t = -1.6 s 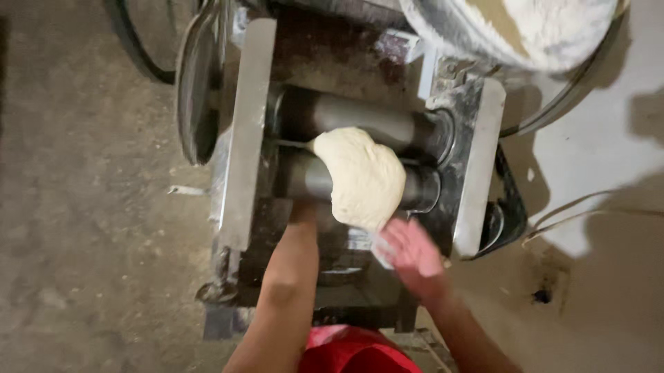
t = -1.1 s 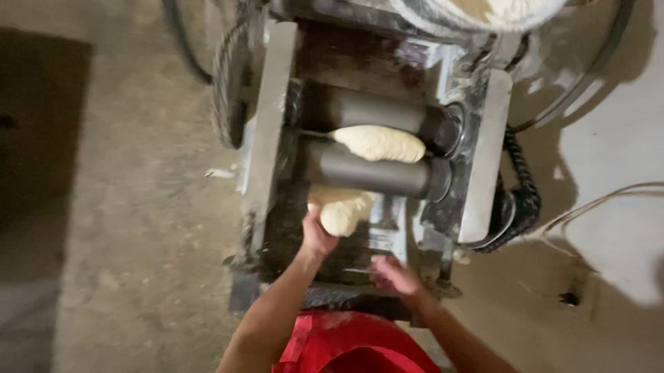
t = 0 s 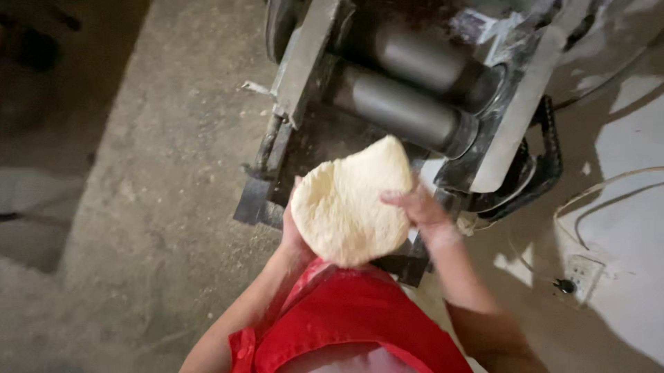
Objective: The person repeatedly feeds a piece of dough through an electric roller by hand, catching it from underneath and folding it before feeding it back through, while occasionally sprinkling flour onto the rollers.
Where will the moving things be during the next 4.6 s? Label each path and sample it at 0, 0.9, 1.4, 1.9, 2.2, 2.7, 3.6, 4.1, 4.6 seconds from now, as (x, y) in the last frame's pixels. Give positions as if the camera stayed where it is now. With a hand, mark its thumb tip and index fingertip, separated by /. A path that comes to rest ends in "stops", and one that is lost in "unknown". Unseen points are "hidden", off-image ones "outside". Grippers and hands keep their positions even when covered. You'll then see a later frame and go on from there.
pale piece of dough: (351, 205) (390, 55) (364, 145) (391, 124) (426, 83) (429, 111) (332, 204) (342, 198) (401, 36)
left hand: (293, 181)/(337, 176) (352, 100)/(365, 99) (334, 120)/(366, 122) (361, 87)/(370, 94) (355, 118)/(358, 129) (361, 107)/(370, 106) (266, 237)/(293, 228) (286, 171)/(336, 174) (323, 129)/(343, 137)
right hand: (386, 189)/(372, 169) (386, 81)/(404, 32) (375, 169)/(399, 124) (408, 133)/(409, 120) (460, 64)/(436, 66) (399, 165)/(396, 159) (342, 154)/(327, 145) (374, 184)/(368, 165) (396, 47)/(416, 19)

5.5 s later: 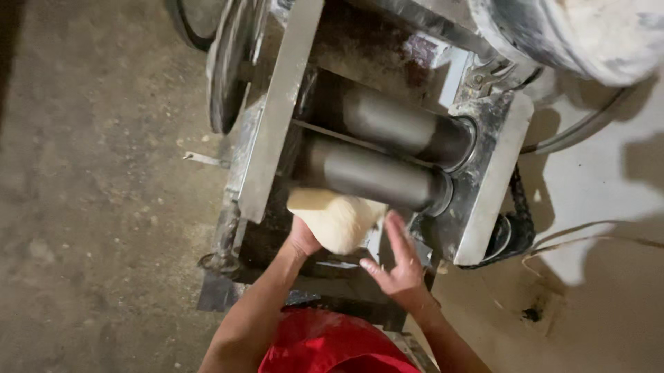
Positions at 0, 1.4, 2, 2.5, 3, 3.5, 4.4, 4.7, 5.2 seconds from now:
pale piece of dough: (336, 218) (339, 216) (340, 314) (382, 245) (364, 123) (357, 144) (354, 169) (365, 158) (337, 255)
left hand: (305, 191)/(336, 190) (315, 240)/(330, 227) outside/(283, 346) (289, 258)/(292, 222) (311, 177)/(322, 172) (312, 166)/(324, 157) (303, 166)/(318, 163) (301, 151)/(313, 146) (316, 309)/(323, 283)
right hand: (362, 262)/(389, 215) (350, 261)/(342, 256) (340, 296)/(324, 249) (395, 257)/(411, 215) (362, 147)/(391, 93) (378, 211)/(395, 173) (369, 254)/(347, 246) (355, 296)/(353, 298) (329, 292)/(324, 272)

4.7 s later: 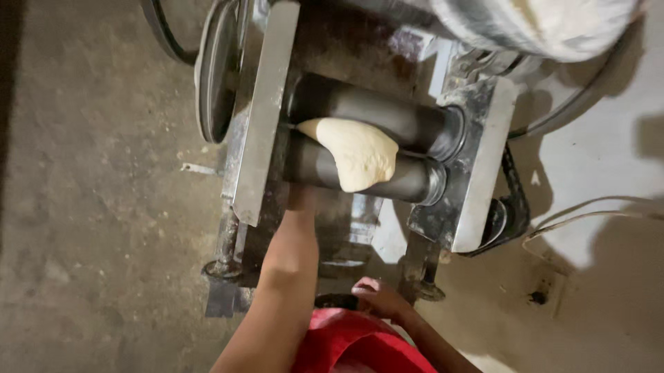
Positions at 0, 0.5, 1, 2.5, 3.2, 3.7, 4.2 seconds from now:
pale piece of dough: (356, 150) (331, 244) (350, 327) (363, 130) (321, 207) (388, 286) (384, 171)
left hand: (292, 149)/(304, 143) (313, 297)/(320, 272) outside/(293, 356) (321, 159)/(328, 154) (301, 188)/(322, 184) (361, 249)/(366, 234) (308, 175)/(322, 171)
right hand: (355, 285)/(354, 288) (327, 282)/(321, 262) (377, 325)/(333, 284) (365, 157)/(381, 117) (412, 306)/(418, 280) (434, 306)/(417, 238) (433, 174)/(405, 161)

